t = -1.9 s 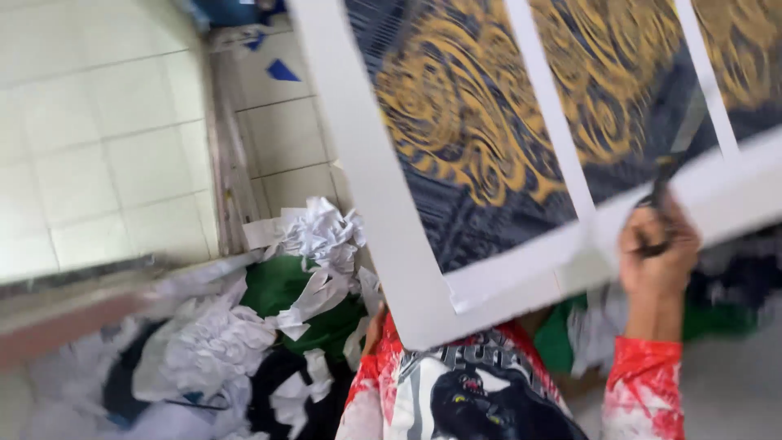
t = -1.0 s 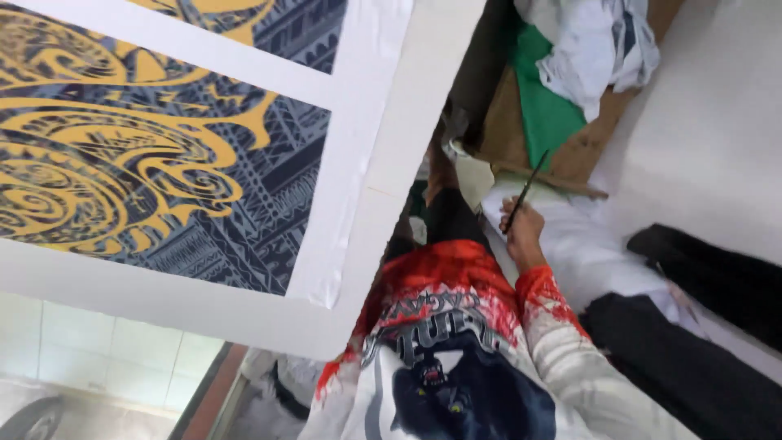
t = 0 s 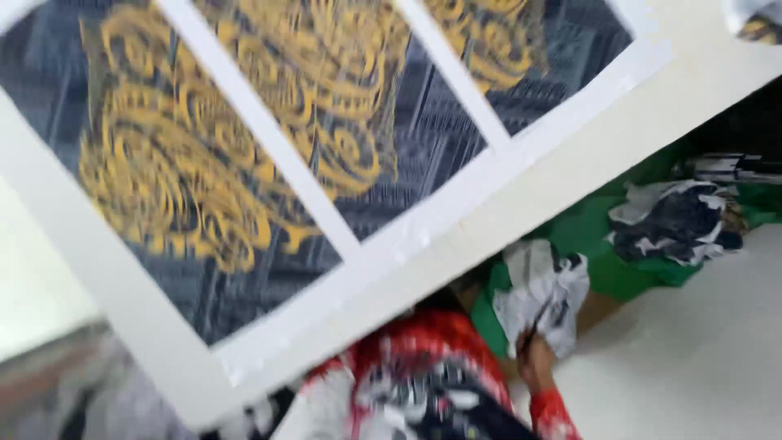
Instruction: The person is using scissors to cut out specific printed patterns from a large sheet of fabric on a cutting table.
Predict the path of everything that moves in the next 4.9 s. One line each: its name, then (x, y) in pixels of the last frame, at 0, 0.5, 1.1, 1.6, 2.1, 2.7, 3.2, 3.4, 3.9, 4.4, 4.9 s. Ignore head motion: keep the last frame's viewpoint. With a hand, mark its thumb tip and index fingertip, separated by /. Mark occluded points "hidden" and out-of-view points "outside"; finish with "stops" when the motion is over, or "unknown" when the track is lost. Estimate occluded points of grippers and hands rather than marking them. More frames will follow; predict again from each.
black-handled scissors: (533, 332) (634, 225) (451, 351) (403, 330) (386, 324) (379, 323) (371, 312) (363, 300) (350, 288) (336, 275) (322, 258)
left hand: (326, 270)/(326, 278) (285, 407)/(296, 414) (209, 363)/(112, 349) (228, 372)/(141, 337) (230, 372)/(139, 335) (230, 372)/(139, 333) (230, 371)/(139, 331) (231, 372)/(139, 331) (230, 372)/(140, 331) (231, 371)/(141, 329) (230, 370)/(155, 327)
right hand: (523, 325)/(522, 327) (626, 267)/(623, 241) (477, 394)/(464, 348) (423, 377)/(416, 337) (396, 376)/(397, 338) (392, 379)/(391, 336) (384, 364)/(383, 323) (380, 341)/(374, 310) (364, 335)/(363, 298) (353, 324)/(351, 287) (339, 304)/(337, 270)

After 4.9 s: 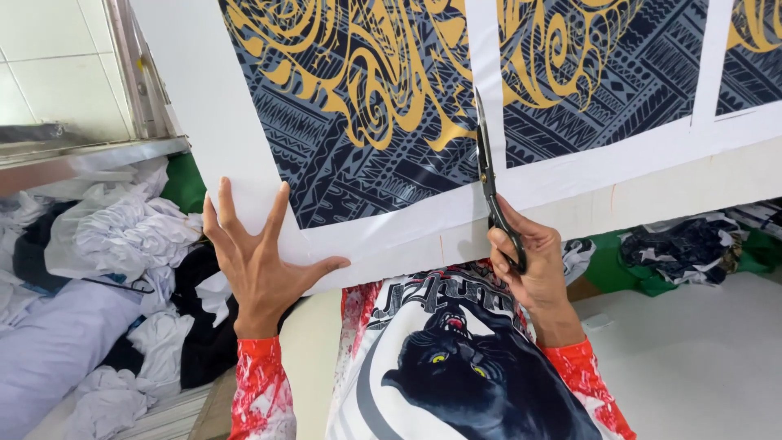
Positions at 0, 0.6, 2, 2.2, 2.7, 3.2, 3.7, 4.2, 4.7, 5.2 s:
black-handled scissors: (487, 178) (489, 144) (481, 43) (478, 31) (473, 1) outside outside outside outside outside
right hand: (495, 236)/(496, 197) (502, 193)/(495, 159) (495, 100)/(488, 80) (495, 97)/(489, 65) (491, 55)/(494, 62) (490, 18)/(482, 16) outside outside outside outside

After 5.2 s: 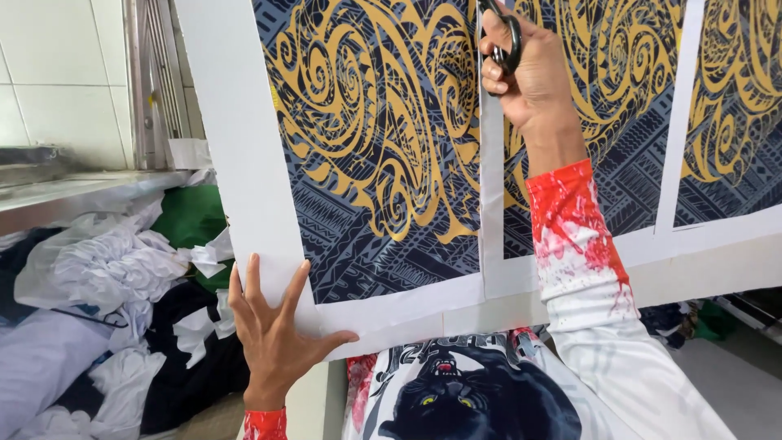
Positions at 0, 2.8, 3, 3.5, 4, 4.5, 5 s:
black-handled scissors: (499, 31) hidden outside (530, 181) (500, 301) (463, 273) (461, 268)
navy and gold printed fabric panel: (373, 116) (373, 116) (338, 111) (264, 131) (307, 226) (303, 235) (296, 234)
white fabric offcut strip: hidden hidden hidden (330, 13) (394, 146) stops
left hand: (359, 336)/(307, 266) (348, 314)/(295, 267) (268, 299)/(263, 306) (265, 126)/(234, 105) (368, 253)/(303, 220) stops
right hand: (488, 17)/(488, 20) outside outside (533, 218)/(531, 178) (524, 351)/(514, 308) (486, 317)/(475, 278) (489, 318)/(477, 275)

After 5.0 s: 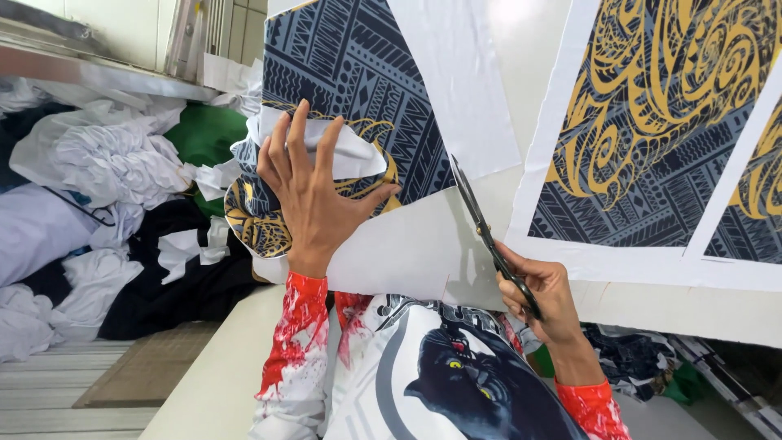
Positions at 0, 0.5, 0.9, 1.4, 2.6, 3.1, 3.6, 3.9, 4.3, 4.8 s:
black-handled scissors: (484, 231) (477, 212) (469, 195) (463, 175) (440, 108) (426, 83) (421, 67) (438, 63) (501, 194) (668, 354)
navy and gold printed fabric panel: (342, 122) (342, 124) (342, 123) (338, 124) (333, 124) (330, 124) (331, 125) (324, 113) (306, 119) (110, 81)
white fabric offcut strip: (462, 83) (462, 83) (462, 83) (462, 83) (462, 83) (462, 83) (462, 83) (462, 83) (462, 83) outside
left hand: (402, 180)/(343, 121) (403, 180)/(345, 120) (403, 178)/(346, 122) (405, 182)/(346, 122) (402, 183)/(346, 122) (399, 181)/(344, 120) (403, 183)/(345, 119) (357, 147)/(299, 101) (354, 128)/(331, 117) (108, 40)/(82, 30)
right hand: (500, 285)/(497, 243) (497, 257)/(490, 224) (477, 249)/(482, 208) (471, 227)/(475, 189) (452, 163)/(452, 127) (441, 136)/(443, 101) (432, 125)/(437, 85) (442, 117)/(450, 80) (485, 255)/(506, 210) (624, 367)/(655, 362)

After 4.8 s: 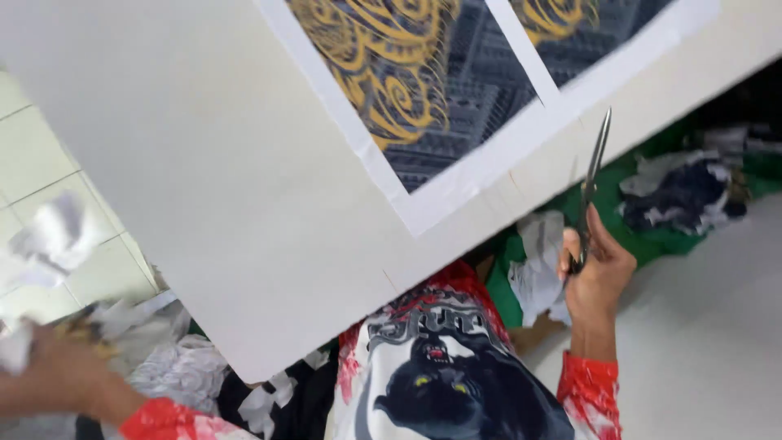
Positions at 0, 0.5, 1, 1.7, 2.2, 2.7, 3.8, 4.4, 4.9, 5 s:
black-handled scissors: (589, 189) (593, 187) (520, 275) (459, 263) (455, 253) (444, 239) (411, 190) (397, 173) (388, 155) (385, 148)
navy and gold printed fabric panel: (55, 340) (226, 182) (232, 214) stops
left hand: (30, 318)/(7, 326) (205, 218)/(212, 168) (370, 198)/(331, 164) (429, 225)/(366, 158) (429, 231)/(366, 158) (430, 235)/(366, 157) (422, 237)/(359, 159) (419, 236)/(358, 157) stops
right hand: (566, 229)/(591, 203) (568, 234)/(597, 202) (541, 320)/(528, 277) (477, 309)/(469, 270) (471, 298)/(463, 260) (462, 281)/(454, 243) (433, 229)/(421, 198) (417, 214)/(410, 180) (409, 187)/(397, 159) (404, 174)/(393, 154)

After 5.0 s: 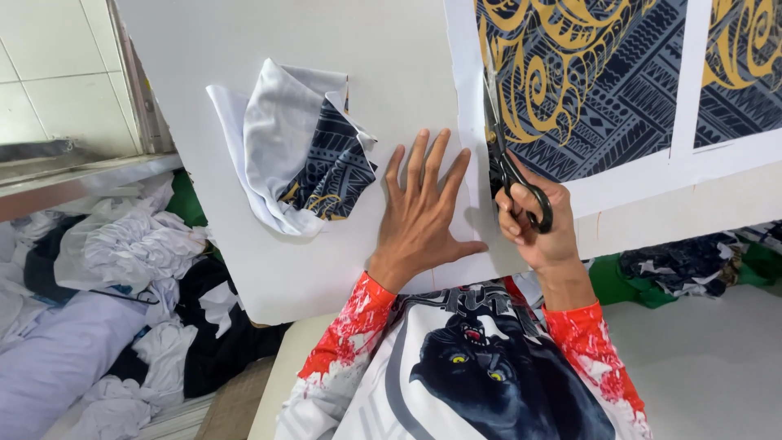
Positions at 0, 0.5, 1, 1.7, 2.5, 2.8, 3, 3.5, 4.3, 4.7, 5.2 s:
black-handled scissors: (501, 147) (498, 105) (498, 74) (489, 32) outside outside outside outside outside outside outside
right hand: (511, 188)/(502, 155) (514, 149)/(502, 123) (515, 116)/(497, 96) (502, 79)/(495, 53) outside outside outside outside outside outside outside

